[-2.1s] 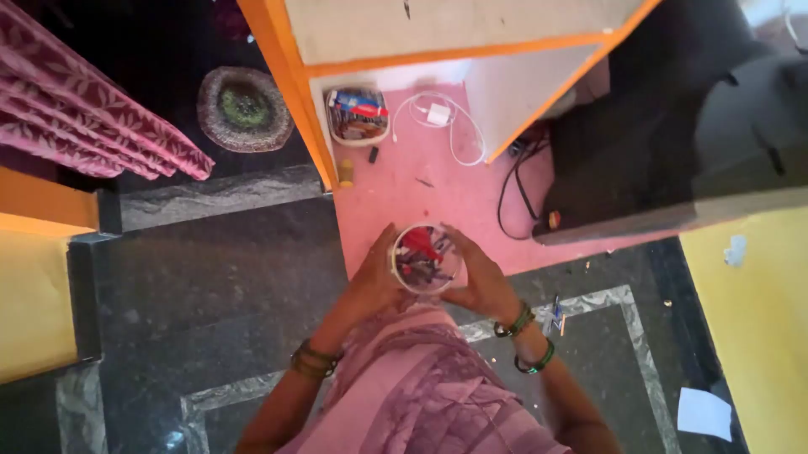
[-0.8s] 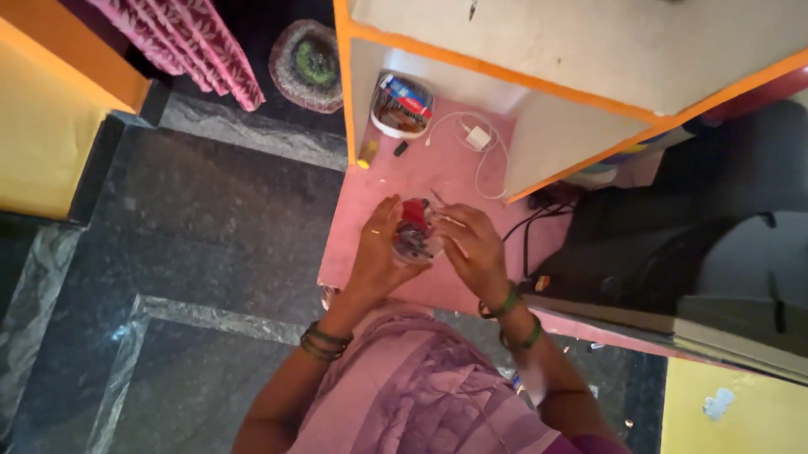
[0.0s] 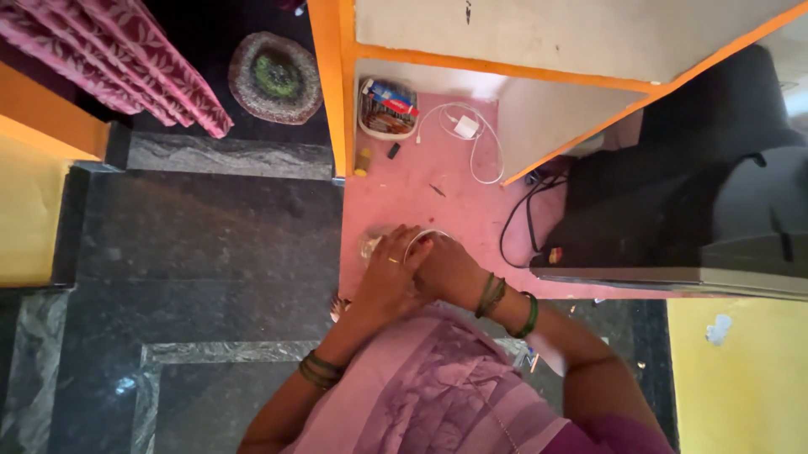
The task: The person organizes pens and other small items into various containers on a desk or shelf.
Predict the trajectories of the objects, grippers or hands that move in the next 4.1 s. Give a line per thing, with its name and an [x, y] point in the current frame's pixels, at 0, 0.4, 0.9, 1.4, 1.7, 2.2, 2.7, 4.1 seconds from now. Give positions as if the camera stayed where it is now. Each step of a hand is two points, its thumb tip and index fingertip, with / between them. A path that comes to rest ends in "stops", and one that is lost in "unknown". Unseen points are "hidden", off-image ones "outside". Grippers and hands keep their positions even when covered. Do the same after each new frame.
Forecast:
clear plastic jar of pens: [407, 250] [405, 245] [409, 238] [421, 241] [426, 239] [426, 234] [421, 241] [349, 265]
left hand: [434, 296]/[429, 242] [425, 300]/[429, 241] [433, 294]/[435, 236] [434, 285]/[419, 225] [435, 285]/[421, 225] [438, 278]/[420, 220] [427, 282]/[404, 211] [378, 303]/[352, 244]
right hand: [422, 275]/[415, 259] [418, 275]/[417, 267] [425, 269]/[424, 263] [422, 264]/[419, 250] [410, 277]/[419, 260] [415, 272]/[421, 256] [458, 250]/[439, 247] [364, 294]/[350, 272]

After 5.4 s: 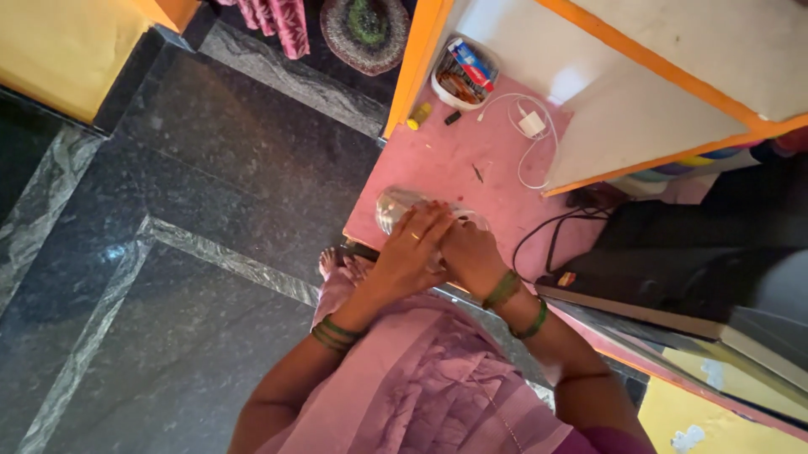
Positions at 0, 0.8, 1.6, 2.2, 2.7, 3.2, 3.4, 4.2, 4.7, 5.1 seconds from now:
clear plastic jar of pens: [427, 222] [450, 235] [467, 239] [447, 241] [441, 230] [447, 227] [450, 231] [459, 212] [415, 182] [367, 121]
bunch of clear ballpoint pens: hidden [446, 234] [483, 258] [456, 243] [439, 230] hidden hidden hidden hidden hidden
left hand: [449, 274]/[449, 215] [449, 278]/[441, 197] [442, 232]/[454, 214] [412, 238]/[415, 202] [442, 274]/[408, 201] [450, 265]/[414, 205] [456, 270]/[433, 218] [522, 224]/[428, 211] [444, 122]/[417, 207] [353, 48]/[394, 154]
right hand: [441, 261]/[444, 224] [472, 238]/[471, 235] [526, 276]/[524, 263] [476, 238]/[481, 237] [456, 252]/[456, 241] [434, 271]/[418, 243] [429, 269]/[420, 248] [481, 191]/[440, 175] [344, 153]/[371, 168] [338, 25]/[338, 37]

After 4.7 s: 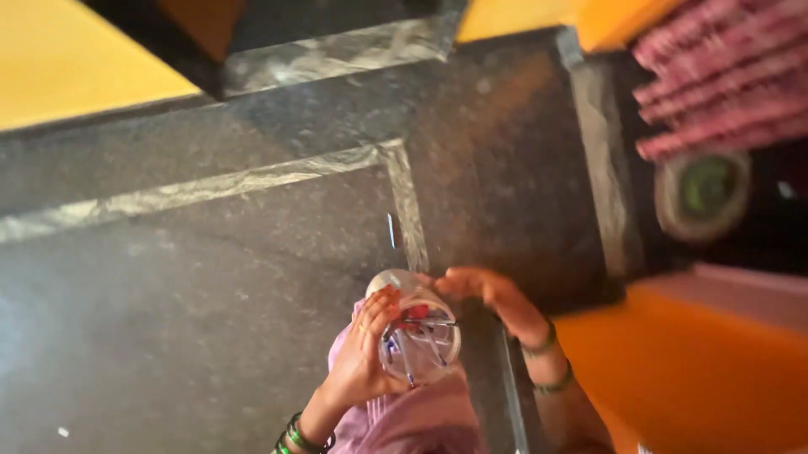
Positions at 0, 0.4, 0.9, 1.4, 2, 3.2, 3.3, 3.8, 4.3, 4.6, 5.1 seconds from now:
clear plastic jar of pens: [415, 334] [488, 365] [412, 289] [347, 260] [276, 352] [276, 367] [273, 391] outside stops
blue and white pen: [390, 231] [390, 231] [514, 149] [410, 96] [269, 239] hidden hidden hidden hidden hidden hidden
left hand: [422, 381]/[396, 305] [528, 415]/[449, 345] [484, 272]/[398, 305] [339, 134]/[407, 214] [256, 243]/[324, 281] [250, 251]/[325, 294] [253, 260]/[319, 302] [287, 306]/[294, 320] [290, 297]/[299, 312] [301, 289]/[307, 310] [304, 281]/[310, 303]
right hand: [487, 297]/[450, 271] [521, 295]/[517, 283] [561, 114]/[557, 113] [414, 102]/[419, 121] [243, 328]/[237, 352] [244, 351]/[257, 360] [252, 342]/[262, 352] [239, 348]/[246, 352] [255, 338]/[266, 343] [294, 305]/[304, 308] [313, 260]/[311, 261]

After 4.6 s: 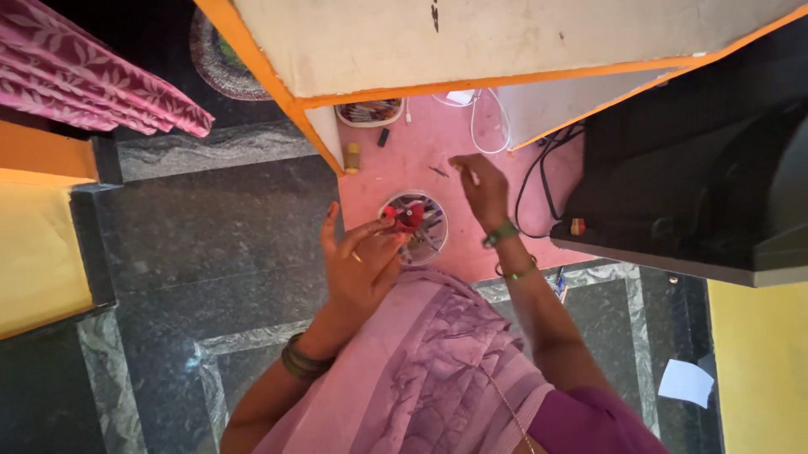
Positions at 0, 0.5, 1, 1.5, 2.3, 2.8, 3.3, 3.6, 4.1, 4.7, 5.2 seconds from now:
clear plastic jar of pens: [413, 227] [413, 227] [413, 227] [413, 227] [413, 227] [413, 227] [451, 225] [497, 233] [600, 275] [668, 444] outside
left hand: [402, 255]/[403, 238] [401, 251]/[405, 228] [428, 250]/[444, 230] [411, 265]/[417, 249] [417, 237]/[417, 210] [446, 269]/[417, 205] [443, 254]/[420, 201] [461, 263]/[445, 202] [476, 296]/[508, 271] [490, 379]/[566, 387] [476, 415]/[538, 436]
right hand: [463, 166]/[455, 159] [441, 172]/[443, 171] [436, 173]/[438, 164] [446, 168]/[445, 164] [438, 171]/[439, 172] [436, 172]/[443, 170] [465, 223]/[457, 205] [473, 229]/[453, 206] [519, 302]/[524, 260] [487, 361]/[525, 348] [503, 396]/[515, 388]

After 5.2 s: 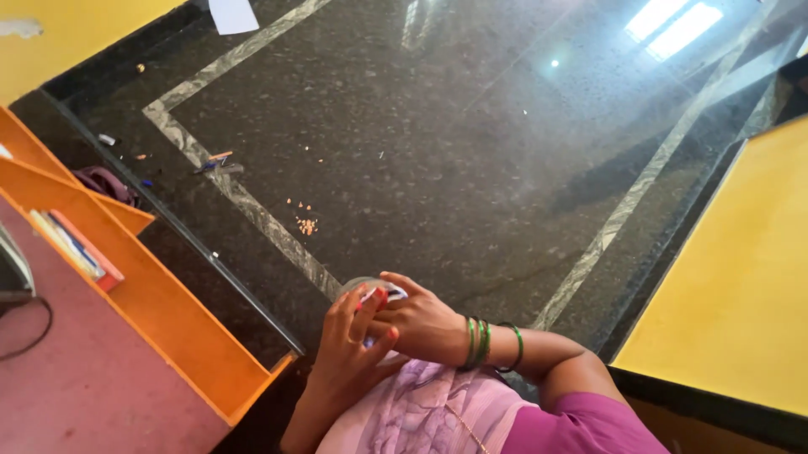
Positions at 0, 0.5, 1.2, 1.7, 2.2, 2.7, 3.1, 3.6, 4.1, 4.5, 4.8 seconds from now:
clear plastic jar of pens: [374, 310] [274, 356] outside outside [179, 449] outside outside outside outside outside outside
bunch of clear ballpoint pens: hidden [331, 346] [243, 419] [217, 441] outside outside outside hidden hidden hidden hidden
left hand: [408, 353]/[397, 324] [357, 352]/[293, 348] [302, 402]/[216, 433] [287, 387]/[215, 419] [281, 387]/[205, 387] outside outside outside outside outside outside
right hand: [380, 337]/[368, 330] [355, 353]/[354, 337] [270, 419]/[250, 413] [294, 413]/[264, 399] [289, 392]/[260, 386] [200, 426]/[179, 451] outside [256, 428]/[254, 424] [274, 406]/[268, 402] [267, 405]/[253, 406] [255, 414]/[247, 412]

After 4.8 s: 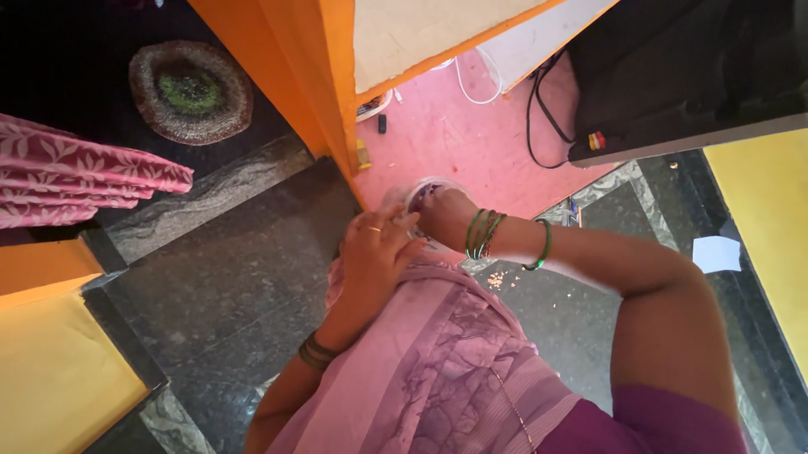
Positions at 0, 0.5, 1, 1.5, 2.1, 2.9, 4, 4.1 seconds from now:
bunch of clear ballpoint pens: hidden [457, 225] [449, 224] [444, 211] hidden hidden hidden hidden
left hand: [423, 243]/[415, 215] [413, 243]/[404, 211] [417, 251]/[409, 219] [418, 251]/[408, 212] [440, 252]/[395, 181] [446, 260]/[422, 207] [451, 264]/[449, 214] [447, 261]/[434, 208]
right hand: [428, 226]/[427, 219] [502, 242]/[497, 232] [485, 243]/[487, 239] [474, 217]/[467, 210] [433, 214]/[431, 207] [475, 254]/[494, 233] [454, 245]/[455, 227] [475, 242]/[475, 227]

